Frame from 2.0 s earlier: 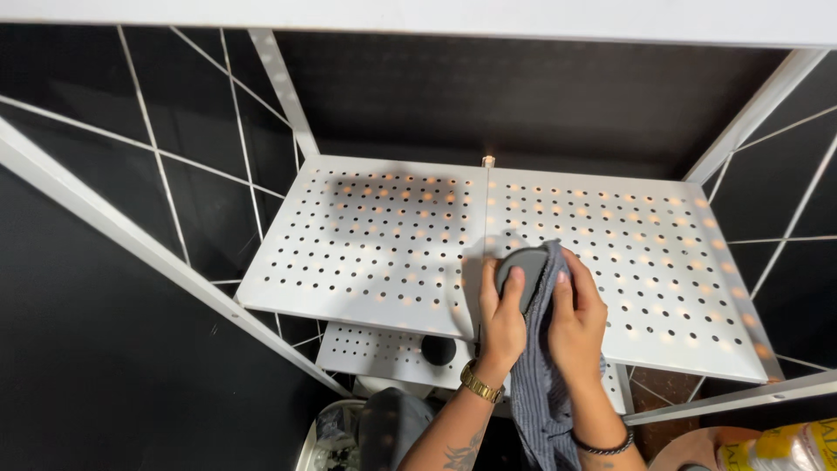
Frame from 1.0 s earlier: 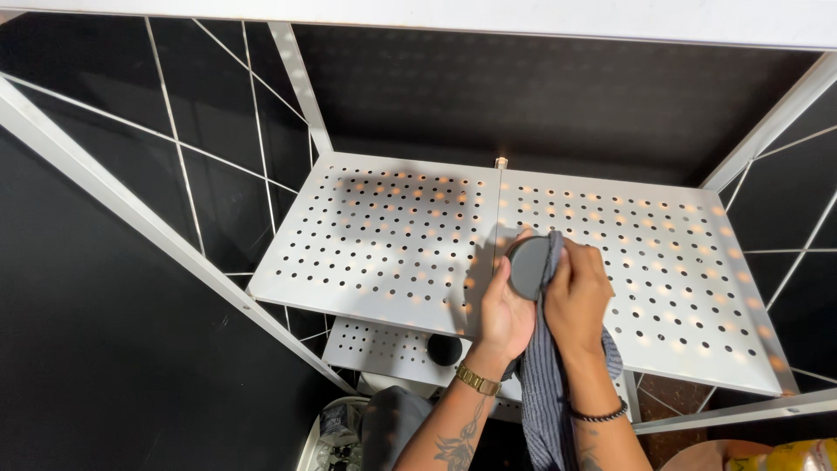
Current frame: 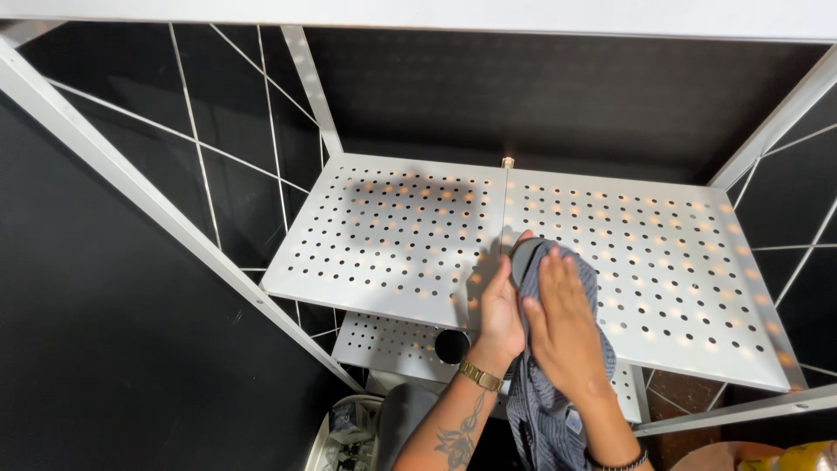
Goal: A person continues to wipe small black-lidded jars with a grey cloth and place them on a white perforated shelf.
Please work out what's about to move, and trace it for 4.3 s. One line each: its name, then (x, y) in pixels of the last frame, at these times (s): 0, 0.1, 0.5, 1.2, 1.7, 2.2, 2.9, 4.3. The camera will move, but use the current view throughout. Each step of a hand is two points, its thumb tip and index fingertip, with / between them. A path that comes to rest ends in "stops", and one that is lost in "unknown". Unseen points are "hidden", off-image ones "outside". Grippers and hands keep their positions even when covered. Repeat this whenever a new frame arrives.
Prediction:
grey striped cloth: (543, 373) (546, 376) (539, 375) (528, 454) (472, 436) (465, 415) (467, 400) outside
round dark grey lid: (526, 266) (528, 268) (535, 272) (517, 397) (461, 373) (454, 355) (452, 359) (460, 340)
left hand: (506, 264)/(532, 244) (516, 265)/(542, 250) (514, 270)/(535, 255) (509, 401)/(498, 383) (449, 370)/(444, 364) (444, 344)/(434, 340) (442, 352)/(432, 349) (552, 407)/(554, 399)
right hand: (531, 306)/(547, 263) (543, 284)/(562, 244) (562, 288)/(565, 262) (544, 419)/(550, 393) (461, 430)/(479, 380) (447, 387)/(467, 357) (450, 384)/(456, 362) outside

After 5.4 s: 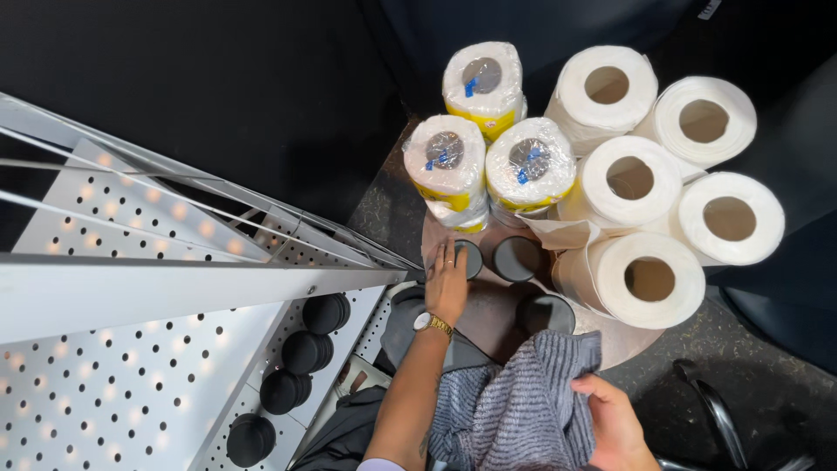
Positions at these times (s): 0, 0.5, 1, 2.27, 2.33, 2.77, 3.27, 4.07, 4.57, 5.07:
grey striped cloth: (526, 408) (529, 378) outside (243, 344) (230, 382) (255, 327) (249, 341) (259, 333) (262, 341) (296, 329)
round dark grey lid: (464, 259) (439, 286) outside outside outside outside outside outside outside outside
left hand: (472, 289)/(466, 252) (443, 295)/(443, 275) outside/(167, 450) outside outside outside outside outside outside outside
right hand: (574, 392)/(548, 379) (618, 371)/(579, 349) (251, 349)/(281, 323) (223, 314)/(225, 326) (242, 364)/(238, 372) (253, 311)/(256, 323) (245, 317)/(258, 328) (265, 318)/(278, 320) (269, 333)/(280, 316) (306, 310)/(314, 302)

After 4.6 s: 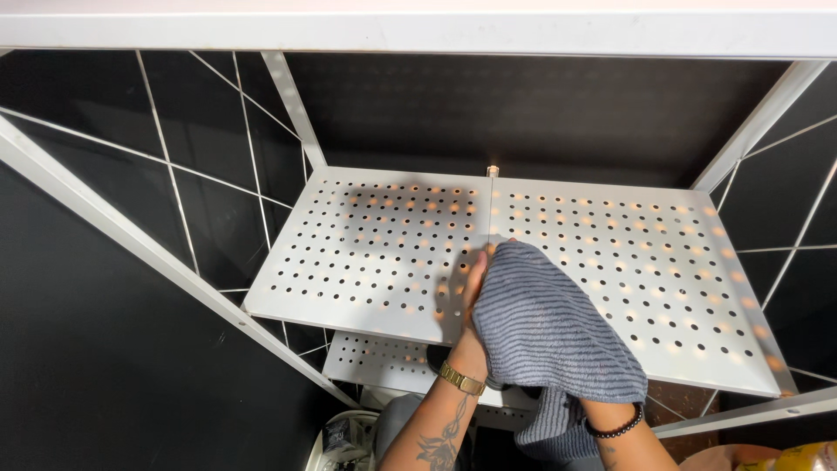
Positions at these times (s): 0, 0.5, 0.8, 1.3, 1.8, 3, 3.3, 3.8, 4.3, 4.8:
grey striped cloth: (552, 338) (558, 357) (554, 338) (547, 340) (557, 351) (557, 318) (577, 317) (571, 339) (582, 340) (575, 346)
round dark grey lid: (509, 259) (519, 264) (496, 257) (492, 258) (488, 259) (507, 250) (511, 248) (523, 254) (543, 284) (532, 271)
left hand: (490, 253)/(516, 250) (489, 258)/(522, 247) (478, 263)/(508, 247) (491, 277)/(509, 259) (468, 269)/(487, 251) (503, 275)/(514, 259) (506, 268)/(504, 239) (506, 271)/(513, 243) (534, 290)/(540, 267) (530, 279)/(528, 260)
right hand: (570, 343)/(576, 344) (588, 362)/(591, 364) (591, 352)/(587, 362) (582, 353)/(582, 361) (581, 368)/(591, 367) (555, 273)/(563, 252) (557, 277)/(576, 245) (545, 278)/(583, 231) (598, 275)/(574, 282) (530, 286)/(555, 243)

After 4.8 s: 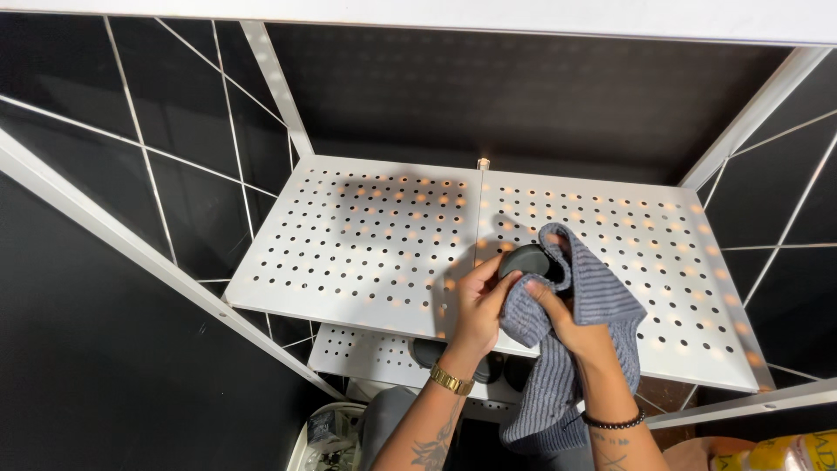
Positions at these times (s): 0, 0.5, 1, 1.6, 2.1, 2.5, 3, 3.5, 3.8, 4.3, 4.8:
grey striped cloth: (565, 343) (565, 325) (562, 321) (560, 325) (557, 327) (557, 328) stops
round dark grey lid: (524, 267) (521, 244) (504, 264) (514, 252) (523, 242) (510, 245) (520, 261) (516, 252) (515, 247) (510, 262) (533, 246)
left hand: (522, 275)/(521, 256) (521, 261)/(516, 251) (520, 279)/(518, 257) (535, 283)/(528, 280) (525, 272)/(516, 263) (507, 266)/(502, 257) (523, 274)/(517, 257) (516, 273)/(507, 263) (508, 267)/(505, 258) (513, 276)/(507, 246) (512, 278)/(515, 250)
right hand: (522, 282)/(548, 240) (537, 246)/(547, 214) (534, 224)/(526, 241) (543, 246)/(534, 243) (539, 252)/(540, 230) (526, 259)/(523, 237) (558, 236)/(546, 253) (534, 262)/(538, 235) (532, 261)/(533, 232) (549, 242)/(548, 241) (524, 264)/(540, 236)

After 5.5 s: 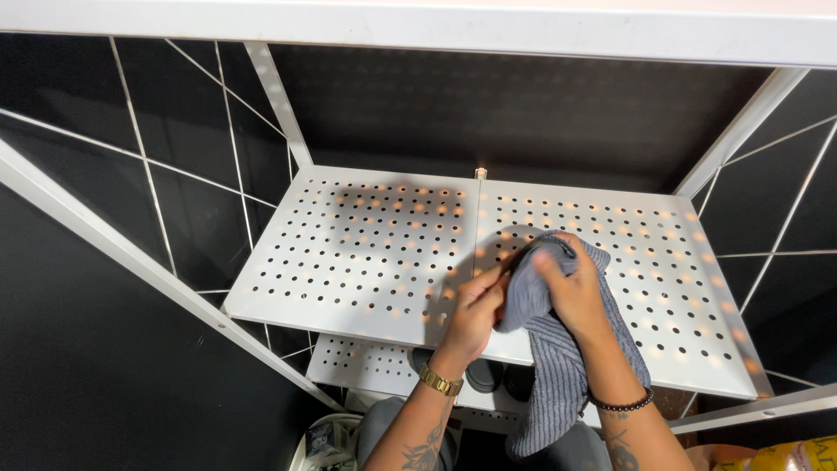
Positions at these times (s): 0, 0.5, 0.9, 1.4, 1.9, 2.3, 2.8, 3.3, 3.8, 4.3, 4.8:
round dark grey lid: (526, 256) (510, 251) (524, 265) (506, 254) (528, 259) (502, 250) (518, 258) (522, 255) (523, 254) (513, 251) (526, 247)
left hand: (510, 288)/(514, 259) (488, 273)/(486, 248) (517, 291)/(517, 261) (484, 273)/(478, 249) (516, 289)/(509, 256) (483, 271)/(476, 247) (507, 287)/(495, 256) (508, 283)/(497, 252) (507, 285)/(495, 254) (493, 276)/(480, 248) (508, 285)/(499, 246)
right hand: (532, 268)/(542, 254) (524, 280)/(531, 232) (552, 253)/(547, 265) (513, 286)/(525, 232) (568, 246)/(551, 243) (536, 275)/(538, 238) (558, 247)/(555, 256) (556, 248)/(552, 255) (541, 263)/(552, 245) (520, 285)/(537, 234) (524, 275)/(546, 232)

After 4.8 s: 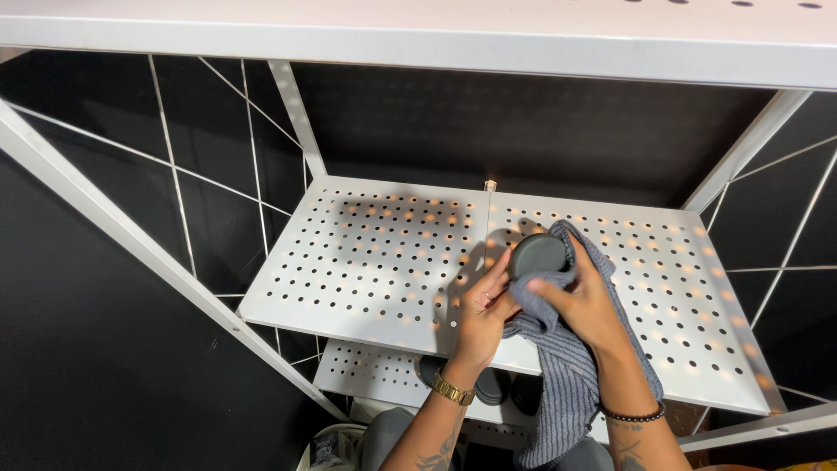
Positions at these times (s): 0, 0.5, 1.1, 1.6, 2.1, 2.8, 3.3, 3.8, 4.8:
round dark grey lid: (538, 258) (540, 269) (537, 271) (535, 273) (529, 271) (523, 294) (514, 288) (499, 288) (525, 307)
left hand: (520, 295)/(511, 256) (538, 308)/(529, 269) (535, 307)/(528, 272) (516, 294)/(506, 265) (512, 273)/(518, 260) (511, 286)/(538, 276) (494, 278)/(525, 267) (504, 288)/(501, 257) (541, 299)/(533, 300)
right hand: (536, 285)/(557, 243) (581, 254)/(567, 257) (582, 254)/(566, 260) (538, 305)/(543, 257) (542, 301)/(534, 261) (538, 279)/(545, 254) (503, 295)/(528, 241) (528, 280)/(526, 258) (539, 278)/(534, 270)

